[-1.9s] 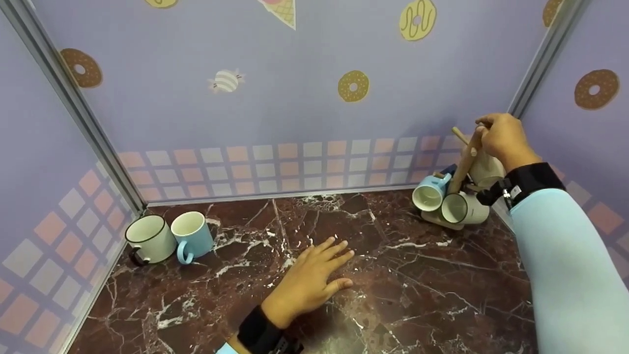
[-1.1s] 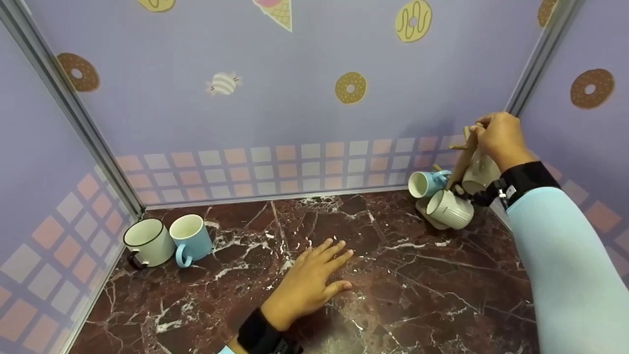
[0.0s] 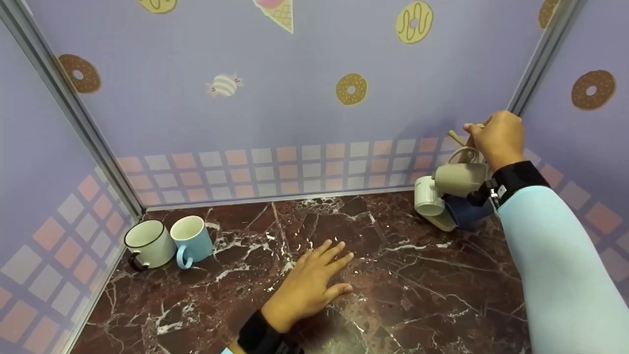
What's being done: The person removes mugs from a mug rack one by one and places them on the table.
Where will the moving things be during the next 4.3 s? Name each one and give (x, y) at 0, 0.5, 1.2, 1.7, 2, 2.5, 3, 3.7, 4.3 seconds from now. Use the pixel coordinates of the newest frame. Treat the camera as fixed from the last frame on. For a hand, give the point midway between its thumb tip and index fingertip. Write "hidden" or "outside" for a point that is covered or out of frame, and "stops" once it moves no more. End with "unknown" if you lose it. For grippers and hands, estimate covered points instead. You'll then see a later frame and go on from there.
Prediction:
beige mug: (460, 178) (461, 179) (461, 179) (461, 179) (460, 180) (460, 179) (462, 179) (433, 183) (361, 212)
right hand: (464, 130) (463, 129) (487, 124) (488, 151) (480, 159) (469, 165) (471, 164) (436, 168) (356, 204)

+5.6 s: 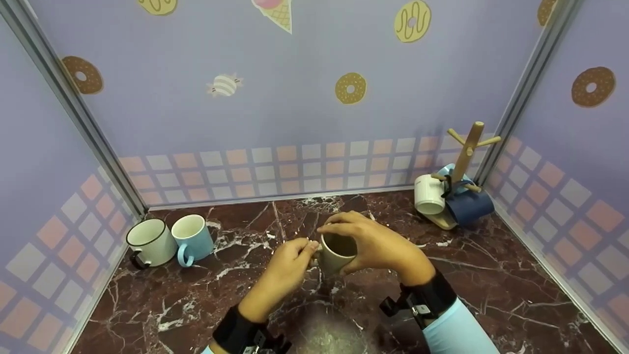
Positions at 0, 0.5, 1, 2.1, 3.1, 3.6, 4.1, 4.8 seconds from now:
beige mug: (337, 252) (316, 234) (265, 224) (229, 230) stops
left hand: (314, 247) (292, 236) (248, 230) (215, 237) (214, 238) (266, 210) (308, 220) (335, 244)
right hand: (327, 250) (318, 233) (314, 236) (296, 264) (301, 259) (324, 230) (348, 211) (384, 193)

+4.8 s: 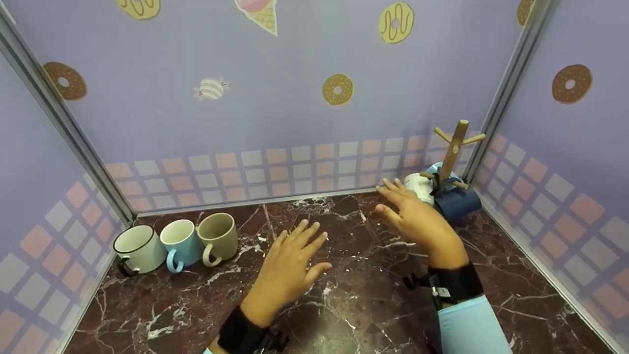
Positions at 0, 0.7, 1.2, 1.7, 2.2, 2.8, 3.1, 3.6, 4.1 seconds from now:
navy blue mug: (457, 204) (457, 204) (457, 204) (457, 204) (457, 204) (447, 204) (439, 206) (425, 204) (426, 204)
light blue mug: (435, 169) (435, 169) (435, 169) (435, 169) (435, 169) (444, 174) (453, 180) (453, 190) (453, 190)
left hand: (325, 245) (350, 269) unknown
right hand: (373, 192) (400, 184) (442, 141) (452, 118) (453, 121) (451, 122) (450, 122) stops

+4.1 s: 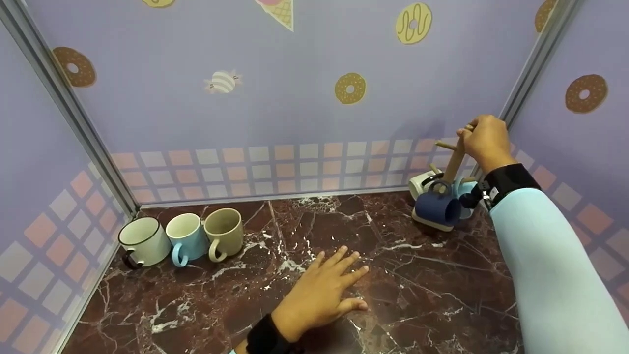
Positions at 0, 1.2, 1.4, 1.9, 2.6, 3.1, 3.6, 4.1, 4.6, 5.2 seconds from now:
navy blue mug: (436, 207) (438, 209) (438, 209) (437, 205) (440, 207) (422, 204) (357, 231) (338, 251) (336, 265) (336, 261)
left hand: (366, 281) (378, 297) (378, 298) (376, 296) (375, 295) (357, 268) (315, 229) (313, 231) (316, 250) (316, 251)
right hand: (458, 127) (496, 172) (463, 186) (441, 198) (443, 201) (421, 197) (357, 228) (336, 247) (332, 260) (332, 255)

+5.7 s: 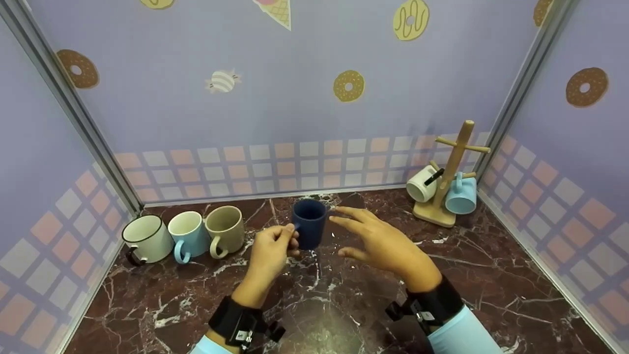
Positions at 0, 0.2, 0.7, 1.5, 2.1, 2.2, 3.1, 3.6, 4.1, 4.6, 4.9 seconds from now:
navy blue mug: (309, 223) (288, 222) (267, 225) stops
left hand: (293, 227) (278, 226) (261, 229) (259, 231) (261, 235) (261, 234) (309, 222) (339, 227) (353, 244) (364, 256) (370, 261)
right hand: (331, 232) (329, 228) (311, 233) (302, 231) (301, 230) (302, 230) (352, 194) (369, 186) (389, 179) (414, 160) (428, 132)

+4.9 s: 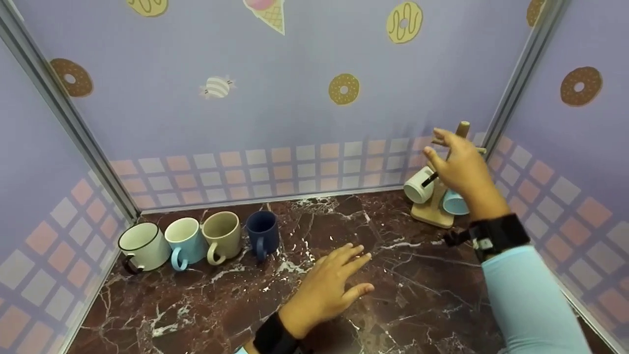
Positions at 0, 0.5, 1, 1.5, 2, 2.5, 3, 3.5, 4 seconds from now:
wooden mug rack: (441, 180) (449, 165) (448, 167) (449, 167) (445, 168) (451, 167) stops
light blue mug: (455, 203) (455, 203) (457, 196) (458, 201) (451, 204) (444, 207) (439, 204) stops
white ribbed mug with black handle: (420, 186) (420, 186) (420, 184) (423, 185) (426, 183) (465, 189) (468, 196) stops
left hand: (368, 265) (375, 274) (378, 280) unknown
right hand: (424, 134) (453, 125) (454, 127) (456, 127) (452, 125) (457, 127) (457, 127) (467, 122) (470, 147)

